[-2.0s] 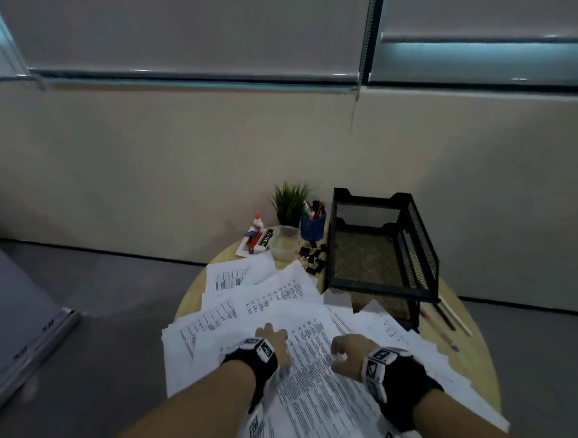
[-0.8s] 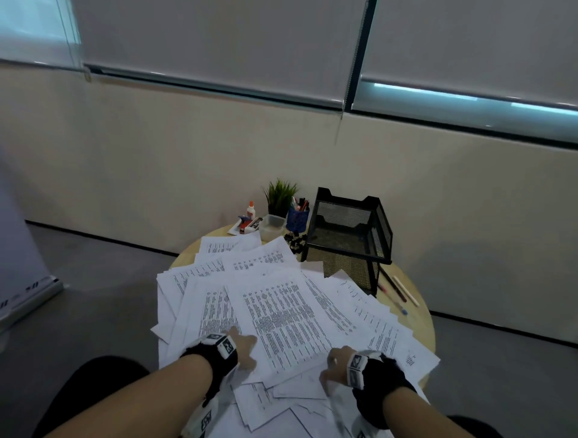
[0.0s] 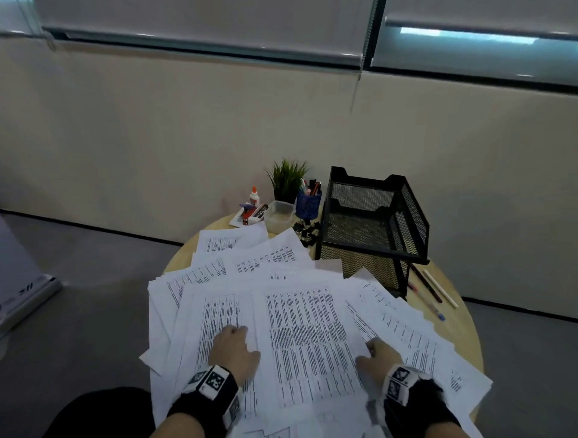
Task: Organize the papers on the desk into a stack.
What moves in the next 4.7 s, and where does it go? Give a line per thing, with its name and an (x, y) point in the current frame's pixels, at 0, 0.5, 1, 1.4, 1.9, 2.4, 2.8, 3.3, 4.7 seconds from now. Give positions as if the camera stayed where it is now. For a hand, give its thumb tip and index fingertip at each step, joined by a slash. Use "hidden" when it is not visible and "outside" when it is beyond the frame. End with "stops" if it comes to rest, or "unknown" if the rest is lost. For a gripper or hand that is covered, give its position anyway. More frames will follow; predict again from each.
stack of printed papers: (309, 343) (320, 348) (301, 349) (305, 346) (323, 357) (340, 373) (350, 378) (390, 362) (330, 378)
left hand: (256, 348)/(246, 324) (274, 340)/(265, 343) (243, 341)/(244, 341) (252, 344)/(251, 337) (267, 355)/(270, 346) (296, 361)/(298, 355) (306, 355)/(301, 357) (236, 355)/(190, 334) (296, 372)/(281, 344)
right hand: (363, 359)/(366, 355) (375, 373)/(387, 373) (386, 351)/(395, 341) (388, 344)/(395, 342) (398, 369)/(401, 359) (380, 369)/(388, 369) (405, 390)/(401, 384) (446, 387)/(447, 365) (379, 386)/(402, 377)

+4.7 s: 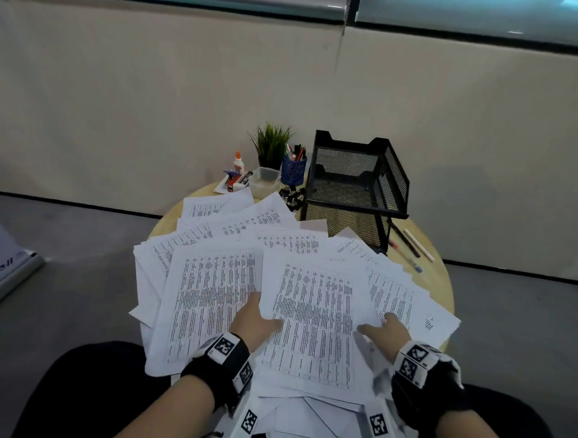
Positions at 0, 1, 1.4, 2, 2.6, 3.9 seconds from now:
stack of printed papers: (314, 323) (345, 326) (329, 326) (359, 308) (348, 312) (344, 292)
left hand: (282, 319)/(268, 296) (268, 310)/(257, 285) (264, 303)/(275, 287) (278, 315)/(267, 286) (264, 300)/(249, 290) (355, 307)/(351, 320)
right hand: (360, 328)/(381, 321) (399, 342)/(400, 333) (365, 337)/(368, 323) (403, 327)/(403, 306) (391, 328)/(387, 307) (374, 306)/(369, 306)

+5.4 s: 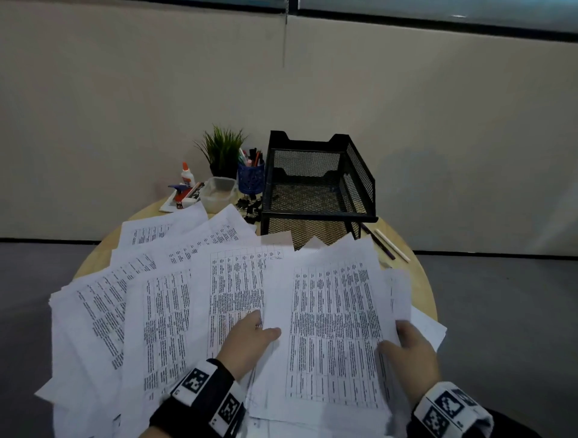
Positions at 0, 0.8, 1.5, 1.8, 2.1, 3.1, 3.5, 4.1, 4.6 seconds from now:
stack of printed papers: (332, 334) (317, 311) (304, 265) (305, 266) (303, 270) (292, 237) (296, 262) (290, 261) (302, 257)
left hand: (278, 326)/(268, 328) (271, 315)/(269, 303) (260, 252)/(255, 237) (248, 242)/(256, 241) (251, 250)/(255, 241) (226, 214)/(234, 206) (257, 234)/(251, 223) (256, 239)/(254, 227) (267, 251)/(260, 241)
right hand: (385, 346)/(383, 335) (352, 336)/(354, 322) (329, 270)/(337, 251) (332, 274)/(338, 266) (374, 239)/(430, 184) (345, 236)/(344, 231) (342, 222)/(340, 222) (354, 213)/(360, 213) (331, 258)/(338, 250)

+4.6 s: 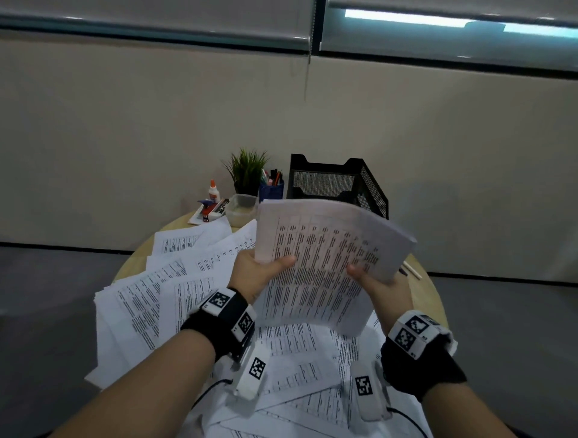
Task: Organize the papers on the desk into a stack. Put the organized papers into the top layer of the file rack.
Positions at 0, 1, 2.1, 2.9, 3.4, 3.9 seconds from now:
stack of printed papers: (323, 266) (336, 237) (329, 204) stops
loose bundle of printed papers: (280, 341) (280, 341) (280, 341) (265, 329) (228, 339) (183, 337)
left hand: (293, 258)/(288, 250) (290, 261)/(298, 265) (292, 222)/(295, 221) (243, 354)/(237, 334) (220, 357)/(208, 330) (187, 344)/(173, 335)
right hand: (350, 267)/(356, 260) (356, 268)/(353, 252) (367, 226)/(374, 217) (317, 342)/(332, 321) (335, 359)/(343, 351) (336, 355)/(340, 348)

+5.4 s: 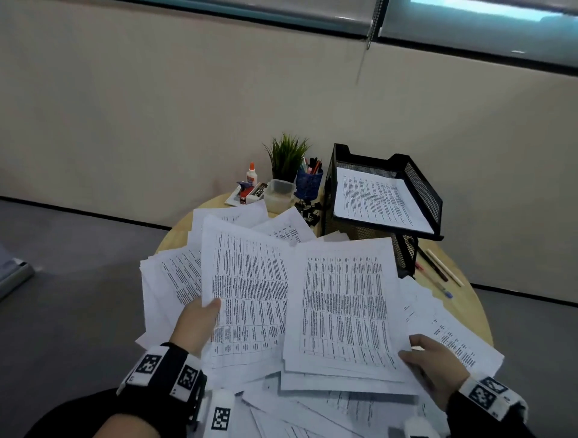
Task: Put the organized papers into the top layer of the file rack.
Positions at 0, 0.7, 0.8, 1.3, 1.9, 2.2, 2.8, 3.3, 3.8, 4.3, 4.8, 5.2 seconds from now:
loose bundle of printed papers: (307, 305) (305, 316) (300, 315) (282, 293) (299, 314) (296, 318) (285, 325) (288, 329) (329, 339) (310, 338) (324, 350) (318, 348)
left hand: (217, 298)/(224, 303) (244, 333)/(244, 316) (242, 330)/(243, 312) (223, 310)/(219, 291) (228, 329)/(227, 315) (233, 330)/(232, 319) (249, 340)/(248, 326) (251, 341)/(249, 332) (259, 328)/(256, 316) (268, 342)/(265, 321) (297, 374)/(289, 346) (280, 348)/(272, 333)
right hand: (402, 360)/(399, 354) (399, 350)/(417, 343) (407, 350)/(430, 344) (389, 327)/(419, 331) (416, 335)/(421, 341) (462, 309)/(462, 316) (498, 235)/(498, 237) (467, 261)/(464, 254) (382, 334)/(410, 318) (360, 339)/(367, 324) (374, 361)/(383, 334) (395, 338)/(395, 325)

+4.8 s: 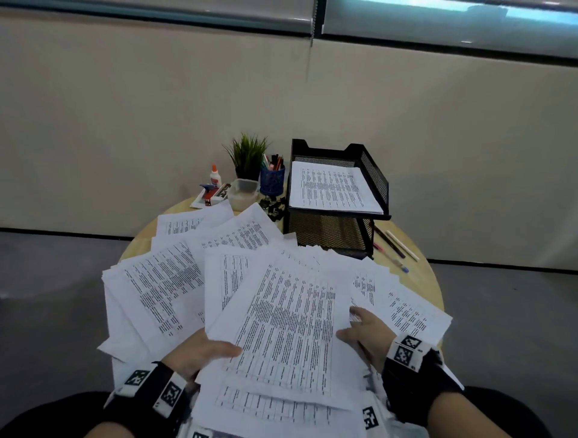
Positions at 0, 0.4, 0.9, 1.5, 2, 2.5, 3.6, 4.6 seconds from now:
loose bundle of printed papers: (284, 332) (282, 333) (276, 326) (289, 329) (327, 326) (342, 317) (285, 312) (296, 229)
left hand: (248, 354)/(250, 333) (241, 335)/(236, 324) (227, 332)/(222, 318) (242, 336)/(241, 320) (238, 324)/(235, 312) (216, 326)/(188, 297) (241, 307)/(241, 283) (246, 236)/(256, 210)
right hand: (331, 337)/(344, 312) (352, 313)/(353, 302) (347, 332)/(366, 316) (349, 317)/(351, 320) (363, 343)/(363, 332) (385, 333)/(378, 321) (326, 312)/(328, 289) (344, 249)/(342, 225)

